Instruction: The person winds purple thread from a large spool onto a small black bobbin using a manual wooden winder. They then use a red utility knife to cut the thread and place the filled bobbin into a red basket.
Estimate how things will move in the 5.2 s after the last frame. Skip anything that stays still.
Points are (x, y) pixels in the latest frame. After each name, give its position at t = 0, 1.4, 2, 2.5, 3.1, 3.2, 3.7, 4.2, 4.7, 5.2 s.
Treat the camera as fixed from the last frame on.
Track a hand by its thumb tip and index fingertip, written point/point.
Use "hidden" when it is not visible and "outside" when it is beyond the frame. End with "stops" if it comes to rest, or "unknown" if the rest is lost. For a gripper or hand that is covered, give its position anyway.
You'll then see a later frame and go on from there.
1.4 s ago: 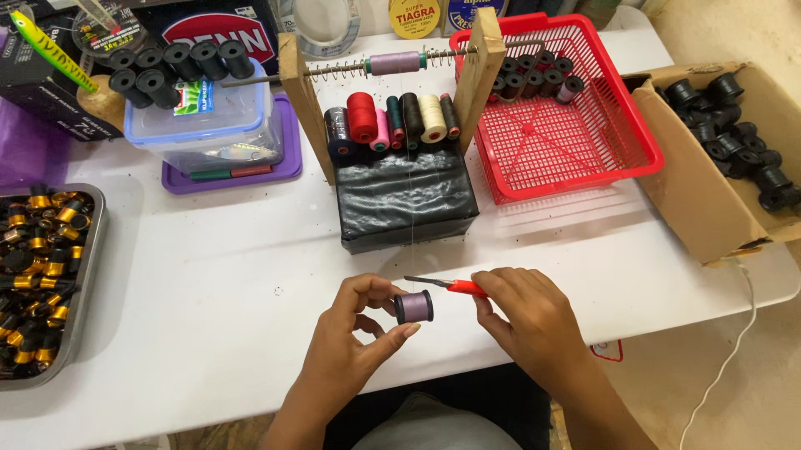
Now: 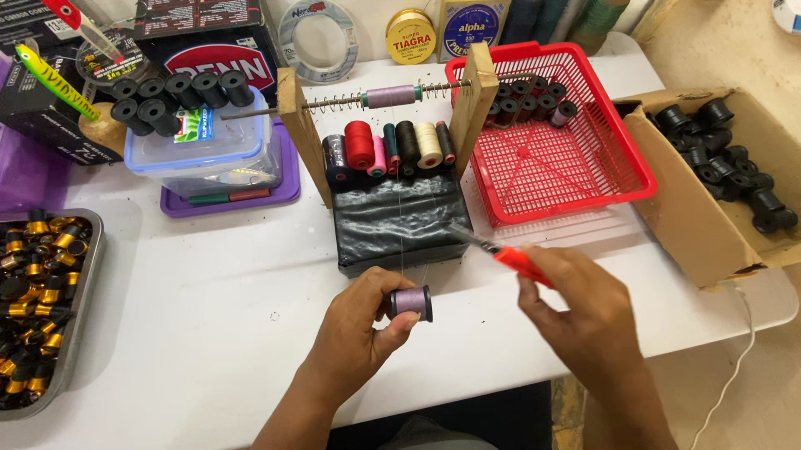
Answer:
black bobbin wound with purple thread: (409, 304) (446, 272) (515, 212) (501, 125) hidden hidden hidden hidden hidden hidden
red utility knife: (513, 259) hidden (461, 288) stops
left hand: (413, 312)/(412, 298) (441, 285)/(433, 240) (438, 287)/(410, 229) (456, 296)/(443, 247) (456, 292)/(443, 245) (454, 292)/(442, 244) (455, 293)/(443, 246) (455, 292)/(444, 245) (457, 296)/(447, 251) (413, 270)/(414, 265)
right hand: (526, 273)/(522, 251) (475, 306)/(466, 252) (527, 238)/(532, 200) (511, 133)/(495, 115) (495, 128)/(481, 124) (498, 126)/(491, 129) (488, 118)/(480, 114) (486, 131)/(475, 119) (576, 69)/(569, 74) (761, 30)/(733, 31)

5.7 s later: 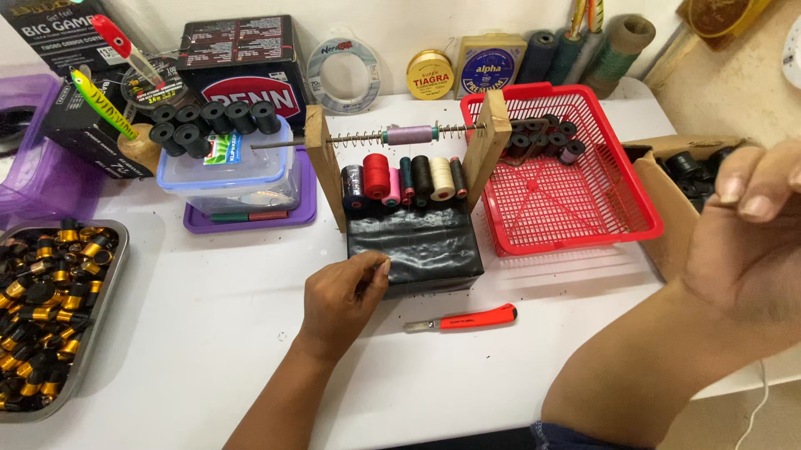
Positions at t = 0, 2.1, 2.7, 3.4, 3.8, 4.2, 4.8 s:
empty black bobbin: (192, 140) (173, 129) (447, 177) (399, 220) (404, 224) (406, 226) (415, 214)
left hand: (384, 265)/(384, 265) (182, 121)/(168, 128) (429, 195)/(411, 197) (395, 220)/(398, 201) (386, 202)/(400, 212) (384, 190)/(386, 229) (413, 210)/(412, 206)
right hand: outside/(797, 194) (767, 214)/(737, 243) (444, 210)/(459, 156) (403, 246)/(409, 194) (403, 251)/(404, 201) (400, 247)/(400, 203) (415, 239)/(418, 191)

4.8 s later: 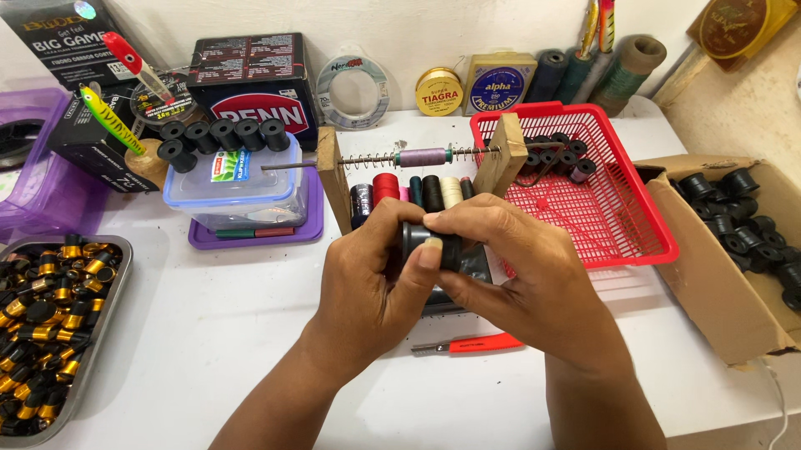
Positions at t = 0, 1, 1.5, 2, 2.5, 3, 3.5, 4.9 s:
empty black bobbin: (432, 247) (426, 270) (433, 245) (436, 274) (521, 230) (519, 227) (473, 255) (408, 232)
left hand: (431, 247)/(428, 238) (422, 244)/(416, 279) (431, 240)/(426, 252) (434, 255)/(419, 287) (420, 238)/(417, 233) (434, 300)/(421, 292) (460, 244)/(457, 245) (392, 195)/(391, 201)
right hand: (432, 275)/(436, 226) (419, 295)/(431, 245) (430, 262)/(443, 224) (437, 301)/(444, 257) (503, 253)/(539, 204) (515, 239)/(527, 212) (467, 254)/(461, 233) (415, 241)/(394, 217)

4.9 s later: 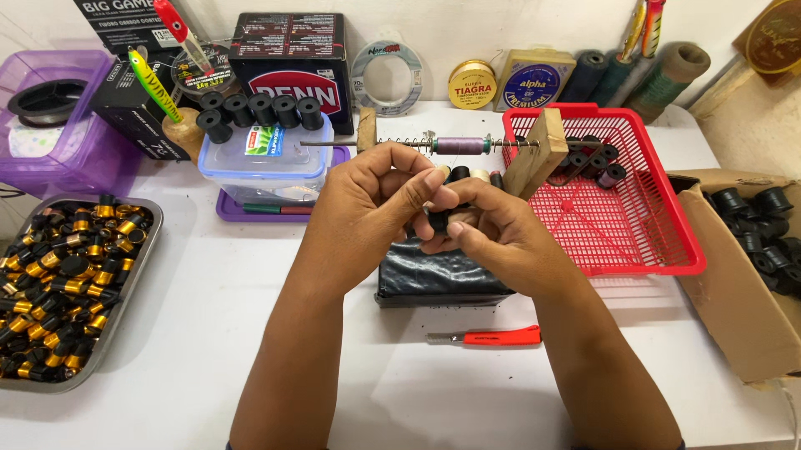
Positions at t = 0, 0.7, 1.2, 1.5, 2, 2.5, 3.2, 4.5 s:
empty black bobbin: (444, 217) (444, 216) (447, 216) (445, 218) (445, 219) (449, 223) (444, 233) (571, 169)
left hand: (440, 177)/(436, 184) (444, 179)/(439, 188) (445, 180)/(439, 189) (443, 181)/(437, 191) (443, 181)/(438, 191) (452, 186)/(446, 194) (447, 181)/(441, 185) (519, 251)/(519, 246)
right hand: (450, 227)/(431, 202) (440, 233)/(435, 200) (439, 233)/(438, 203) (441, 238)/(435, 205) (441, 236)/(437, 208) (439, 232)/(446, 208) (450, 251)/(447, 213) (579, 185)/(601, 158)

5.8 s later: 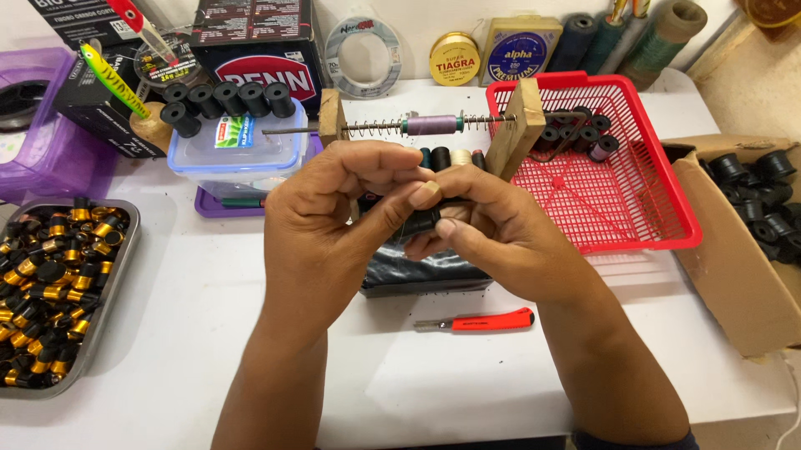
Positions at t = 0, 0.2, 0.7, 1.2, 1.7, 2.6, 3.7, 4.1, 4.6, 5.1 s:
empty black bobbin: (423, 220) (418, 224) (408, 231) (403, 238) (412, 223) (422, 233) (423, 228) (418, 225) (429, 222) (493, 193)
left hand: (421, 194)/(413, 166) (426, 190)/(414, 160) (421, 183)/(413, 156) (413, 168)/(402, 144) (407, 169)/(396, 142) (412, 165)/(401, 138) (415, 165)/(404, 140) (412, 164)/(401, 138) (416, 162)/(408, 143) (451, 196)/(471, 181)
right hand: (440, 229)/(417, 204) (435, 226)/(415, 203) (420, 246)/(411, 206) (411, 259)/(415, 222) (419, 242)/(421, 216) (426, 253)/(427, 219) (423, 259)/(437, 220) (424, 257)/(425, 228) (437, 255)/(441, 225) (496, 220)/(508, 188)

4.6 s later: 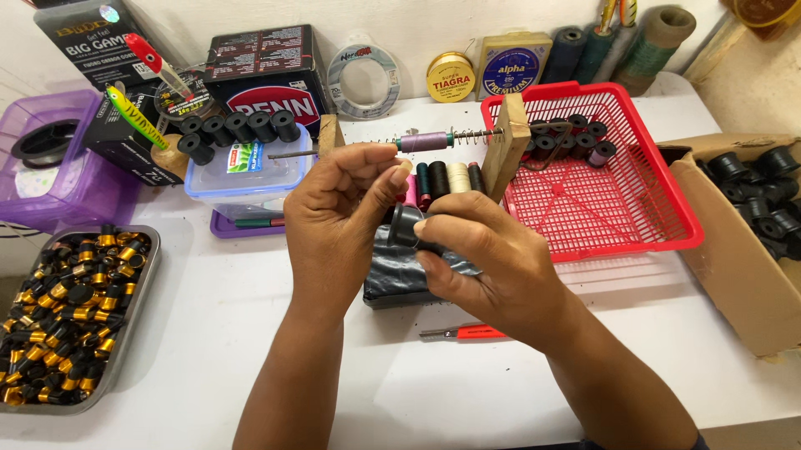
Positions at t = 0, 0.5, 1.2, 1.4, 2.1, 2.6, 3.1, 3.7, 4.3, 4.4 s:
empty black bobbin: (414, 230) (472, 200) (481, 185) (473, 188) (495, 164) (461, 191) (431, 212) (427, 225) (417, 228) (416, 226)
left hand: (401, 175)/(393, 158) (436, 206)/(455, 191) (459, 238)/(465, 223) (452, 232)/(459, 218) (436, 218)/(439, 206) (419, 214)/(429, 195) (405, 208)/(428, 180) (421, 211)/(421, 181) (416, 198)/(415, 168) (414, 196)/(412, 168)
right hand: (422, 261)/(425, 232) (475, 225)/(485, 195) (487, 205)/(498, 176) (478, 215)/(496, 166) (498, 183)/(496, 149) (482, 210)/(467, 178) (453, 228)/(434, 199) (441, 240)/(424, 201) (423, 255)/(417, 209) (418, 255)/(417, 209)

